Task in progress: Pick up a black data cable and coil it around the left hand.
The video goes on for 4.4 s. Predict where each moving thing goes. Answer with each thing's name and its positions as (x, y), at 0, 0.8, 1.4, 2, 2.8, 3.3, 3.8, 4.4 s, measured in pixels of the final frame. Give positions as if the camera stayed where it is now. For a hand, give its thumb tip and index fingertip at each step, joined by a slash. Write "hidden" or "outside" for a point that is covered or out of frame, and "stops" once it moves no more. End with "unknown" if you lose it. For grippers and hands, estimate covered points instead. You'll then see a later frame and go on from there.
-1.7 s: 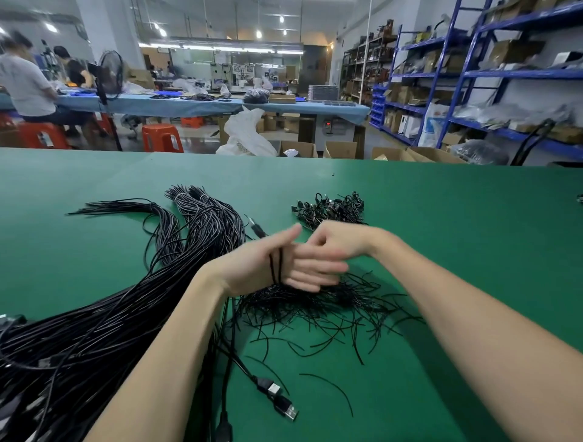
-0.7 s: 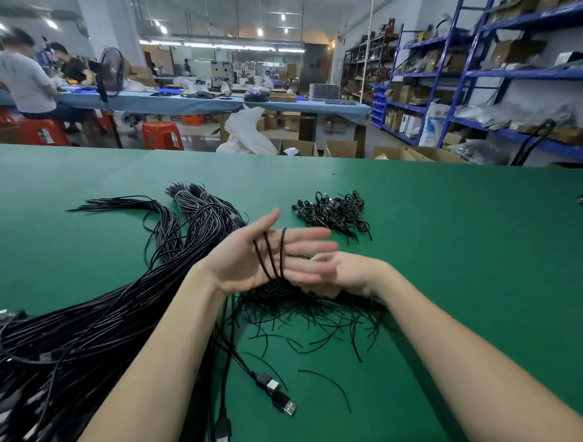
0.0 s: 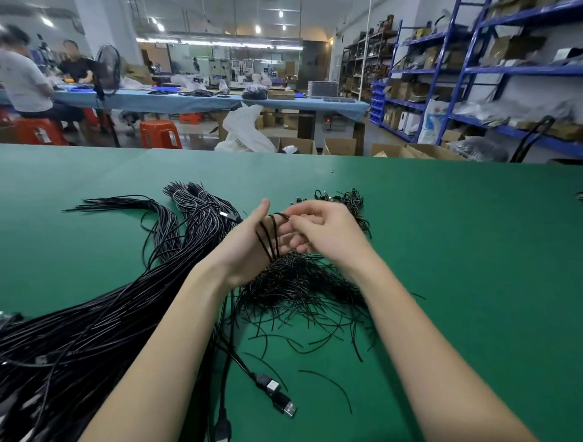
black USB data cable: (270, 239) (273, 239) (297, 248) (294, 235) (314, 247) (311, 246) stops
left hand: (271, 200)/(308, 216) (300, 219)/(291, 237) (328, 269)/(314, 278) (316, 242)/(306, 254) (326, 242)/(326, 262) (307, 228)/(309, 247) (306, 229)/(312, 247) (304, 220)/(314, 238)
right hand: (293, 221)/(283, 220) (296, 264)/(291, 256) (284, 239)/(287, 242) (325, 211)/(316, 220) (312, 219)/(315, 246) (315, 236)/(314, 237) (324, 227)/(322, 227) (314, 239)/(313, 231)

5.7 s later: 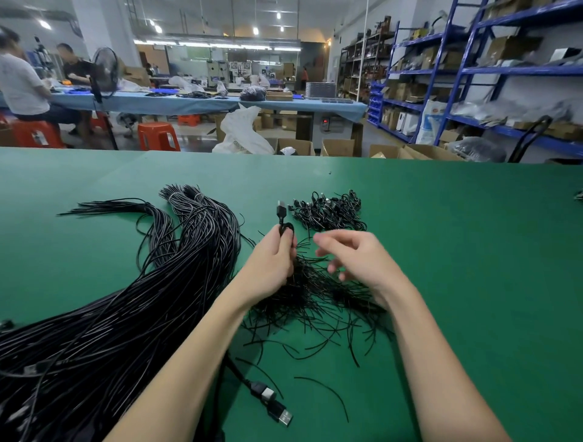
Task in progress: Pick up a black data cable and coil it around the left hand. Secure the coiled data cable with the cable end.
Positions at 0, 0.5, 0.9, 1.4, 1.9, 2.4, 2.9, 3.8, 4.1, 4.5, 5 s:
black USB data cable: (286, 231) (309, 244) (317, 240) (317, 250) (315, 252) (316, 254) (301, 249) (294, 238) (299, 236) (309, 239) (310, 245)
black twist tie: hidden hidden hidden hidden hidden hidden hidden (320, 228) (304, 241) (308, 242) (306, 248)
left hand: (291, 226)/(295, 244) (311, 248)/(313, 266) (306, 257)/(317, 251) (313, 252)/(316, 267) (317, 258)/(322, 257) (313, 261)/(320, 260) (304, 254)/(304, 256) (292, 242)/(293, 241) (296, 240)/(296, 238) (305, 243)/(307, 241) (303, 245)/(306, 248)
right hand: (312, 242)/(311, 246) (307, 234)/(307, 255) (306, 225)/(317, 255) (318, 237)/(324, 260) (321, 237)/(318, 251) (326, 237)/(317, 243) (315, 243)/(312, 251) (325, 229)/(321, 226) (303, 242)/(303, 241) (305, 245)/(305, 252) (303, 255)/(304, 258)

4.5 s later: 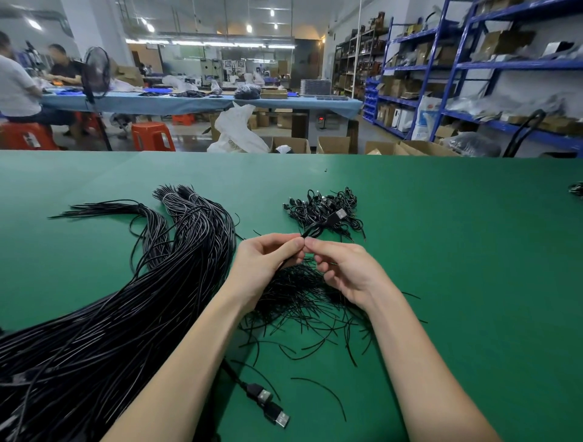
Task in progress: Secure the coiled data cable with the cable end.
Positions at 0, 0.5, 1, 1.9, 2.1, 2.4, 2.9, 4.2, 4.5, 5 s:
black USB data cable: (305, 237) (306, 243) (308, 247) (319, 282) (314, 274) (309, 259) (311, 256) (300, 254) (298, 256) (299, 240)
black twist tie: (304, 241) (303, 247) (306, 253) (318, 272) (315, 268) (314, 252) (311, 250) (305, 245) (305, 248) (309, 238)
left hand: (301, 241)/(303, 239) (299, 244)/(302, 246) (303, 247)/(312, 246) (315, 283)/(316, 278) (314, 275)/(313, 269) (313, 261)/(309, 256) (309, 258)/(309, 254) (298, 251)/(303, 247) (297, 255)/(306, 255) (302, 248)/(306, 241)
right hand: (302, 243)/(301, 250) (300, 253)/(300, 256) (312, 260)/(301, 261) (316, 276)/(317, 271) (318, 271)/(315, 266) (317, 253)/(317, 251) (318, 257)/(312, 254) (306, 247)/(301, 246) (303, 251)/(301, 248) (305, 243)/(307, 243)

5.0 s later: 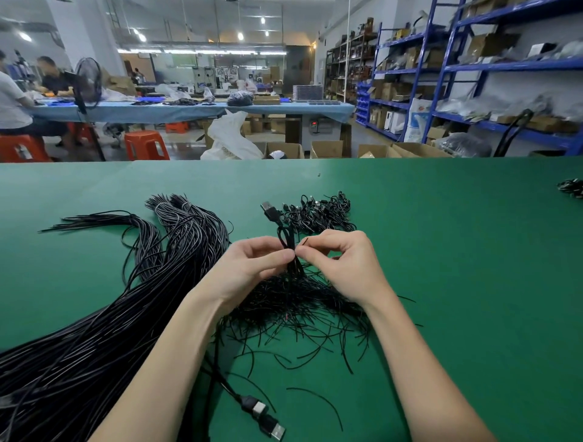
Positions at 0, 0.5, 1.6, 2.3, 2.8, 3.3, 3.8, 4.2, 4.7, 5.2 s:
black twist tie: (300, 246) (301, 252) (298, 251) (293, 256) (290, 254) (304, 252) (292, 257) (302, 255) (291, 246) (300, 255)
left hand: (293, 257)/(297, 249) (294, 255)/(296, 244) (295, 251)/(299, 240) (293, 257)/(292, 251) (290, 256)/(298, 260) (298, 250)/(297, 246) (291, 255)/(296, 259) (296, 252)/(298, 242) (289, 243)/(288, 245) (301, 251)/(301, 249)
right hand: (297, 251)/(298, 251) (299, 256)/(298, 259) (300, 254)/(294, 255) (294, 258)/(295, 259) (292, 254)/(293, 252) (300, 242)/(295, 250) (292, 262)/(294, 257) (299, 254)/(297, 257) (294, 247)/(292, 246) (296, 258)/(298, 276)

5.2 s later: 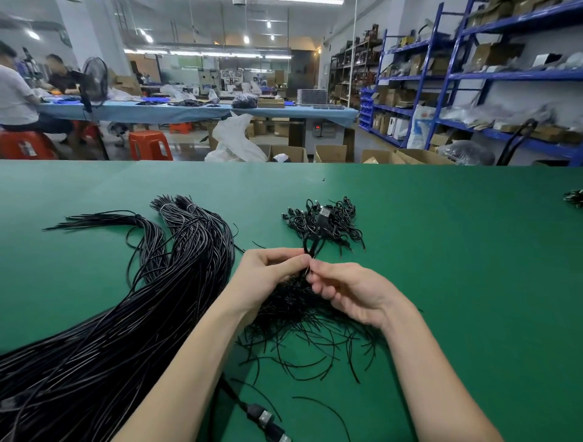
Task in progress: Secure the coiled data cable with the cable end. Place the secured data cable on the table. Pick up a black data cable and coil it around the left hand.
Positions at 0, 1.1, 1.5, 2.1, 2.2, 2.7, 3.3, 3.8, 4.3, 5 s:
black USB data cable: (309, 255) (311, 246) (314, 218) (314, 220) (314, 220) hidden hidden hidden hidden hidden
black USB data cable: hidden hidden hidden hidden hidden hidden hidden (223, 327) (262, 281) (317, 282)
left hand: (311, 258)/(311, 255) (282, 249)/(286, 246) (276, 249)/(283, 250) (277, 250)/(286, 252) (277, 251)/(286, 253) (284, 256)/(287, 260) (227, 279)/(214, 267) (229, 278)/(216, 269) (283, 237)/(280, 246) (323, 277)/(323, 223)
right hand: (306, 265)/(307, 282) (309, 252)/(314, 251) (318, 211)/(320, 212) (311, 237)/(324, 219) (311, 237)/(323, 217) (300, 259)/(297, 263) (285, 278)/(280, 286) (277, 278)/(271, 284) (231, 308)/(219, 306) (319, 254)/(330, 244)

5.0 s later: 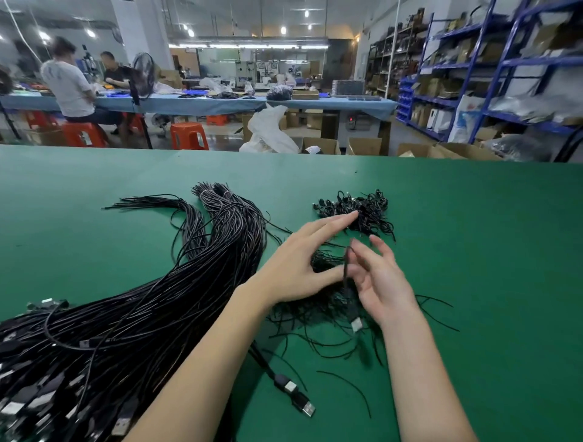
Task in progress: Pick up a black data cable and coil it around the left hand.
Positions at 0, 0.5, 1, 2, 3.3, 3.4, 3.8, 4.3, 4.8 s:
black USB data cable: (347, 269) (297, 241) (294, 247) (291, 240) (297, 259) (298, 263) (286, 245) (300, 252) (306, 247)
left hand: (353, 264)/(356, 212) (285, 196)/(329, 200) (301, 187)/(364, 221) (285, 194)/(339, 208) (309, 213)/(344, 224) (311, 220)/(346, 245) (288, 208)/(317, 216) (317, 229)/(334, 240) (331, 256)/(321, 267)
right hand: (350, 242)/(362, 234) (325, 271)/(330, 275) (307, 256)/(306, 278) (298, 261)/(311, 280) (329, 251)/(340, 264) (318, 242)/(343, 253) (310, 223)/(299, 221) (306, 249)/(305, 248) (286, 233)/(293, 246)

